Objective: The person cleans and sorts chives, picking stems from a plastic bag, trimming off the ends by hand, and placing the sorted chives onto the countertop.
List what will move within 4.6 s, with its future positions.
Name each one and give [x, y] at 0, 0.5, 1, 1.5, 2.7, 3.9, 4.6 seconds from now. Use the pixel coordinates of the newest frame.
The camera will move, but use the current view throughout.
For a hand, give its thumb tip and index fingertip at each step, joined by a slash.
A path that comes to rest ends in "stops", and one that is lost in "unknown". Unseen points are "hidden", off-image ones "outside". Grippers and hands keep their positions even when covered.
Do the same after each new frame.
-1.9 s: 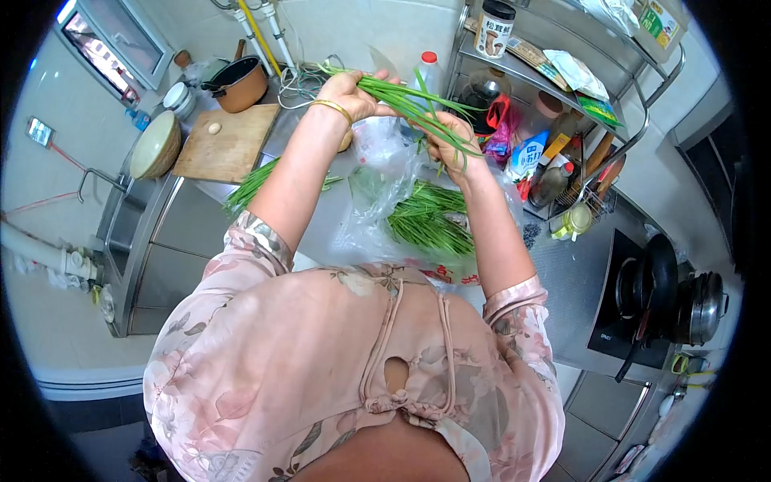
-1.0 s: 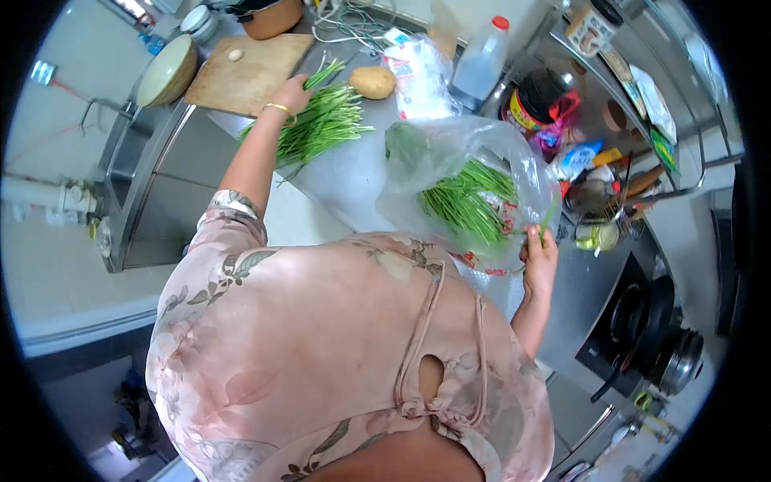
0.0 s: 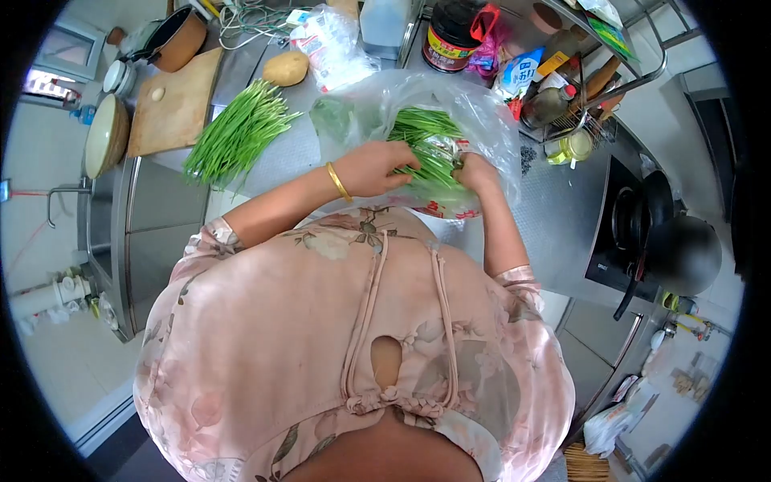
small bunch of chives: hidden [445, 145] [410, 92] [407, 77] [401, 33] [390, 32] [394, 29]
handful of chive trimmings: [460, 163] [484, 166] [580, 110] [519, 63] [459, 64] [469, 73] [493, 57]
left hand: [405, 180]/[415, 167] [431, 156]/[446, 129] [430, 69]/[444, 79] [421, 28]/[444, 44] [402, 2]/[419, 9] [397, 6]/[409, 17] [399, 7]/[411, 15]
right hand: [455, 174]/[461, 165] [461, 146]/[462, 152] [589, 98]/[574, 103] [497, 52]/[489, 54] [433, 65]/[432, 68] [457, 74]/[441, 82] [474, 55]/[467, 56]

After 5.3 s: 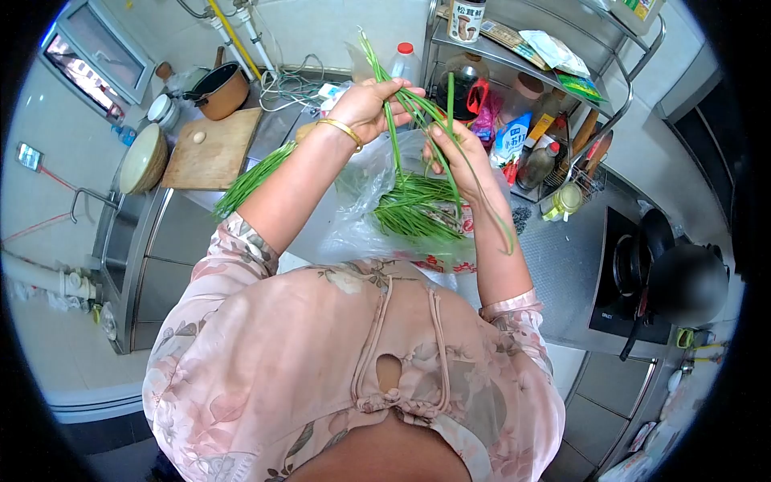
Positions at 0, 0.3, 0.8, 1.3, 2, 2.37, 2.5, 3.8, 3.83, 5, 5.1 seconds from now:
small bunch of chives: [400, 96] [398, 96] [398, 97] [400, 97] [389, 103] [396, 109] [396, 111] [389, 125] [389, 125] [359, 135] [361, 134]
handful of chive trimmings: [447, 130] [437, 129] [436, 136] [438, 141] [554, 119] [426, 154] [425, 151] [506, 111] [509, 111] [440, 128] [447, 127]
left hand: [398, 78]/[407, 84] [397, 81]/[406, 84] [397, 80]/[405, 83] [400, 81]/[408, 85] [385, 80]/[392, 79] [391, 83]/[396, 82] [389, 83]/[396, 83] [419, 113]/[418, 130] [420, 114]/[418, 130] [387, 132]/[381, 143] [387, 132]/[381, 143]
right hand: [437, 127]/[426, 131] [426, 131]/[416, 139] [434, 126]/[426, 134] [433, 130]/[428, 139] [533, 112]/[523, 103] [410, 154]/[423, 145] [411, 147]/[423, 139] [518, 83]/[515, 92] [521, 84]/[519, 94] [419, 139]/[423, 143] [426, 132]/[427, 136]

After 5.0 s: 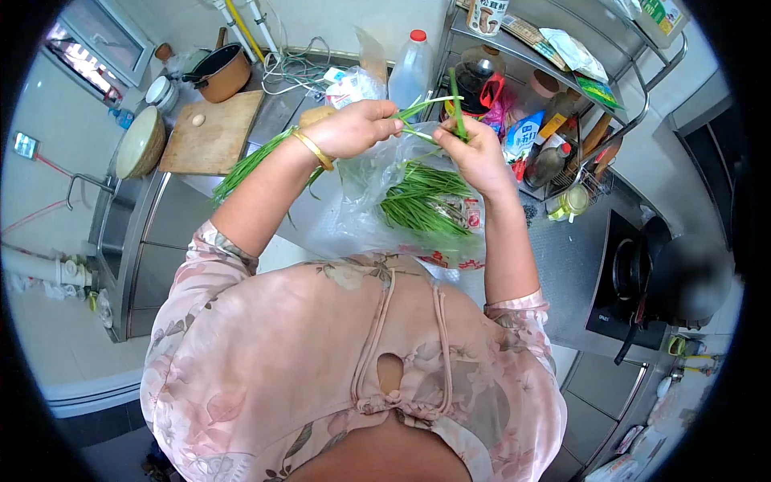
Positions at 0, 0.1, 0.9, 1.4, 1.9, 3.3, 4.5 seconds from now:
small bunch of chives: [373, 127] [375, 126] [273, 161] hidden hidden hidden hidden
small bunch of chives: hidden hidden hidden hidden [442, 202] [417, 100] [379, 76]
handful of chive trimmings: [459, 124] [466, 124] [504, 204] [471, 233] [472, 209] [450, 126] [499, 146]
left hand: [405, 125]/[396, 137] [404, 125]/[397, 137] [283, 147]/[280, 140] [372, 151]/[374, 141] [440, 208]/[446, 195] [413, 68]/[410, 75] [357, 49]/[355, 58]
right hand: [437, 135]/[440, 139] [444, 128]/[445, 132] [492, 209]/[490, 206] [470, 239]/[473, 231] [464, 220]/[468, 213] [433, 137]/[438, 135] [486, 153]/[479, 146]

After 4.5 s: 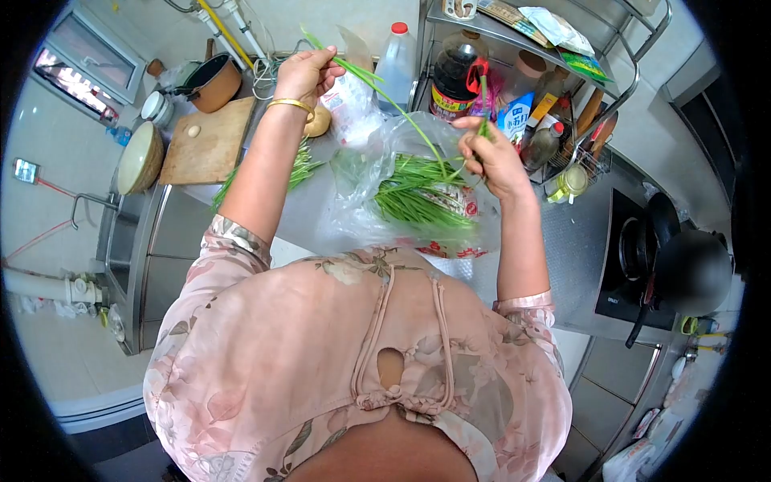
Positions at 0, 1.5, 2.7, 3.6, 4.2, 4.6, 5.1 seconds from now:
small bunch of chives: [355, 71] [249, 153] hidden hidden hidden hidden hidden
small bunch of chives: hidden hidden [442, 177] [408, 115] [388, 99] [370, 91] [329, 91]
handful of chive trimmings: [483, 129] [476, 201] [480, 173] [490, 125] [462, 153] [454, 164] [456, 162]
left hand: [332, 47]/[332, 57] [251, 148]/[252, 143] [436, 189]/[436, 184] [412, 73]/[427, 82] [363, 46]/[375, 50] [332, 38]/[343, 41] [294, 55]/[305, 53]
right hand: [470, 137]/[462, 131] [465, 209]/[462, 203] [457, 180]/[463, 185] [481, 101]/[472, 112] [437, 154]/[433, 160] [436, 172]/[432, 179] [441, 165]/[439, 169]

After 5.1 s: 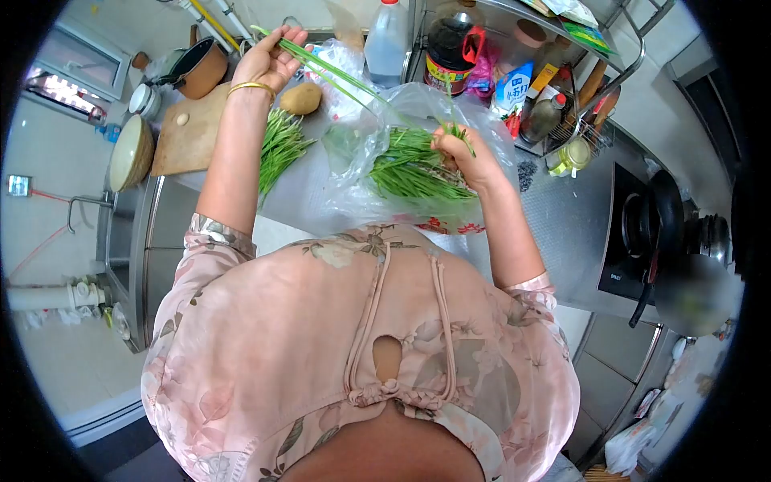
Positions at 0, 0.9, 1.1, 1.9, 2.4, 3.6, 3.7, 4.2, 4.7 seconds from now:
small bunch of chives: [316, 65] [237, 140] [236, 150] hidden hidden hidden hidden hidden hidden
small bunch of chives: hidden hidden hidden [442, 125] [421, 111] [373, 110] [374, 106] [387, 64] [356, 51]
handful of chive trimmings: [454, 134] [431, 154] [431, 153] [512, 107] [539, 97] [470, 101] [474, 82] [482, 38] [415, 110]
left hand: [276, 30]/[288, 28] [257, 127]/[261, 122] [257, 129]/[259, 121] [442, 147]/[452, 129] [433, 110]/[437, 116] [411, 87]/[414, 102] [415, 83]/[414, 98] [431, 33]/[432, 47] outside
right hand: [438, 137]/[436, 141] [431, 154]/[429, 147] [432, 152]/[430, 146] [500, 91]/[495, 90] [540, 71]/[534, 77] [462, 106]/[469, 93] [460, 91]/[466, 81] [488, 23]/[491, 25] [391, 118]/[381, 125]

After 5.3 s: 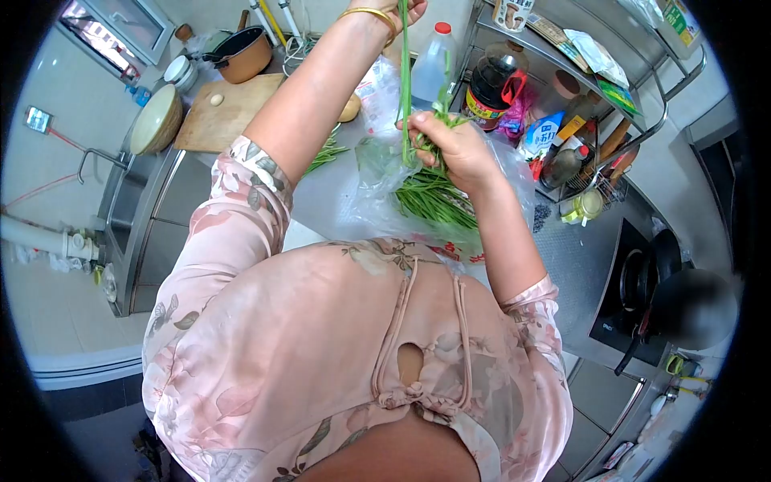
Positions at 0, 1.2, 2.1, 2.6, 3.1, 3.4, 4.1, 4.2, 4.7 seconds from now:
small bunch of chives: [406, 72] [405, 35] [286, 66] [275, 138] hidden hidden hidden hidden hidden
small bunch of chives: hidden hidden hidden hidden hidden [449, 184] [461, 123] [456, 111] [448, 106]
handful of chive trimmings: [438, 124] [492, 106] [506, 154] [479, 208] [484, 205] [481, 195] [542, 159] [537, 152] [485, 113]
right hand: [418, 114]/[406, 129] [476, 91]/[464, 92] [482, 147]/[477, 153] [477, 213]/[475, 209] [484, 191]/[489, 192] [466, 200]/[466, 205] [532, 151]/[525, 163] [519, 146]/[514, 156] [458, 117]/[459, 123]

